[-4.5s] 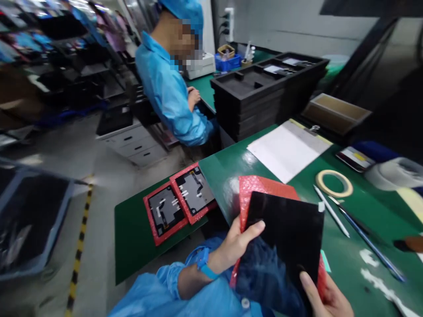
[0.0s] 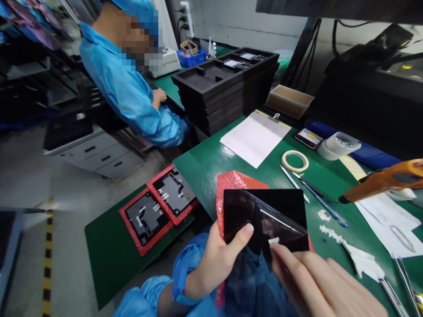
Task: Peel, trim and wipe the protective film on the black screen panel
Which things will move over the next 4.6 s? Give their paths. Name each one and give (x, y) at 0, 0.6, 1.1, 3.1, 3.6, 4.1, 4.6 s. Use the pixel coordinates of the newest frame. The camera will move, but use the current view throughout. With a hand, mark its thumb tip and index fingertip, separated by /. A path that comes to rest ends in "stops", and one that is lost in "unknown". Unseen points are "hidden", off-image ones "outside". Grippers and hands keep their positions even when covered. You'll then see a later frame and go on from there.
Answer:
black screen panel with protective film and red bubble wrap: (266, 247) (257, 246) (248, 235) (233, 275) (224, 298) (226, 299) (225, 302)
small teal and white block: hidden hidden (289, 221) hidden (287, 264) (276, 258) (275, 260)
left hand: (255, 218)/(253, 214) (253, 228)/(243, 211) (242, 222)/(235, 210) (220, 284)/(220, 237) (213, 303)/(216, 273) (212, 306)/(216, 283) (212, 308)/(216, 284)
right hand: (281, 255)/(274, 244) (274, 254)/(257, 239) (254, 253)/(246, 233) unknown

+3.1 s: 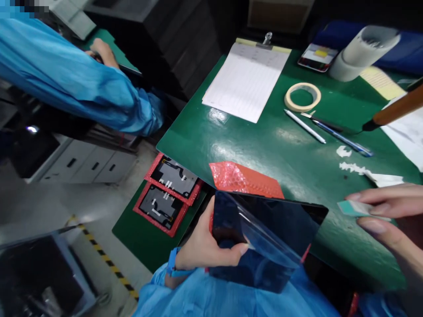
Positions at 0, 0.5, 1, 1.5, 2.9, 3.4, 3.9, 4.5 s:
black screen panel with protective film and red bubble wrap: (261, 240) (256, 258) (258, 259) (258, 260) (258, 261) (257, 263) (261, 266) (259, 267)
small teal and white block: hidden (325, 220) (308, 217) (307, 218) (283, 213) (280, 212) (248, 204) (241, 202)
left hand: (250, 252)/(237, 207) (247, 266)/(243, 239) (247, 268)/(245, 247) (247, 269)/(245, 248) (251, 268)/(246, 251) (250, 271)/(244, 251) (249, 276)/(251, 252) (251, 274)/(249, 251)

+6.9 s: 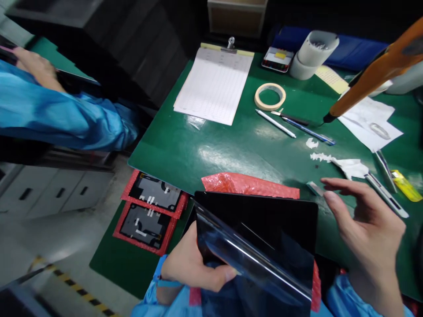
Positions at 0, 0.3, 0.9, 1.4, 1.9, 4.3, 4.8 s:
black screen panel with protective film and red bubble wrap: (255, 258) (265, 263) (253, 260) (247, 262) (249, 267) (292, 259) (286, 267)
small teal and white block: (315, 188) (315, 188) (315, 188) (329, 198) (319, 208) hidden hidden
right hand: (322, 188)/(324, 183) (347, 222)/(358, 198) (326, 196)/(325, 185) (326, 198)/(329, 196) (322, 207)/(323, 206) unknown

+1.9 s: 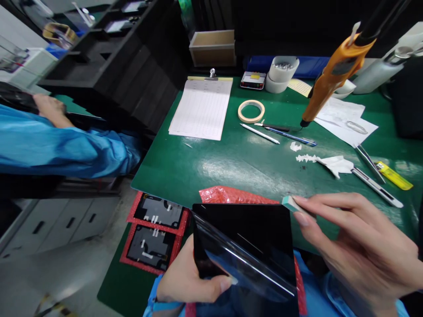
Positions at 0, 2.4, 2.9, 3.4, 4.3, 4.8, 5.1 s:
black screen panel with protective film and red bubble wrap: (246, 273) (283, 259) (278, 268) (276, 264) (241, 260) (240, 264) (243, 268)
small teal and white block: (292, 205) hidden hidden hidden (291, 196) stops
white wiping cloth: (337, 165) (337, 165) (337, 165) (337, 165) (325, 201) (284, 218) (285, 222)
left hand: (230, 285)/(226, 239) (257, 289)/(275, 242) (259, 287)/(280, 240) (255, 285)/(268, 249) (230, 272)/(229, 247) (234, 276)/(233, 244) (236, 279)/(239, 247)

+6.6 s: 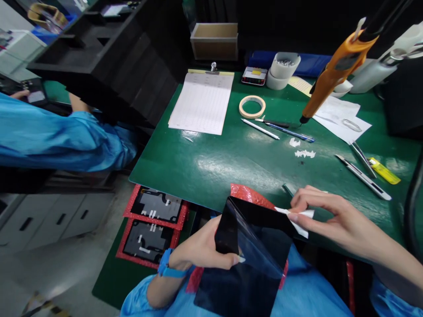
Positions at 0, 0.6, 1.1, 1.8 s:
black screen panel with protective film and red bubble wrap: (247, 260) (243, 250) (245, 256) (245, 253)
white wiping cloth: (299, 219) (316, 228) (295, 192) (340, 189)
left hand: (243, 266)/(241, 240) (236, 253)/(230, 236) (238, 260)/(232, 237) (238, 262)/(229, 239)
right hand: (286, 213)/(300, 228) (303, 221)/(313, 234) (287, 186)/(297, 199) (329, 182)/(334, 185)

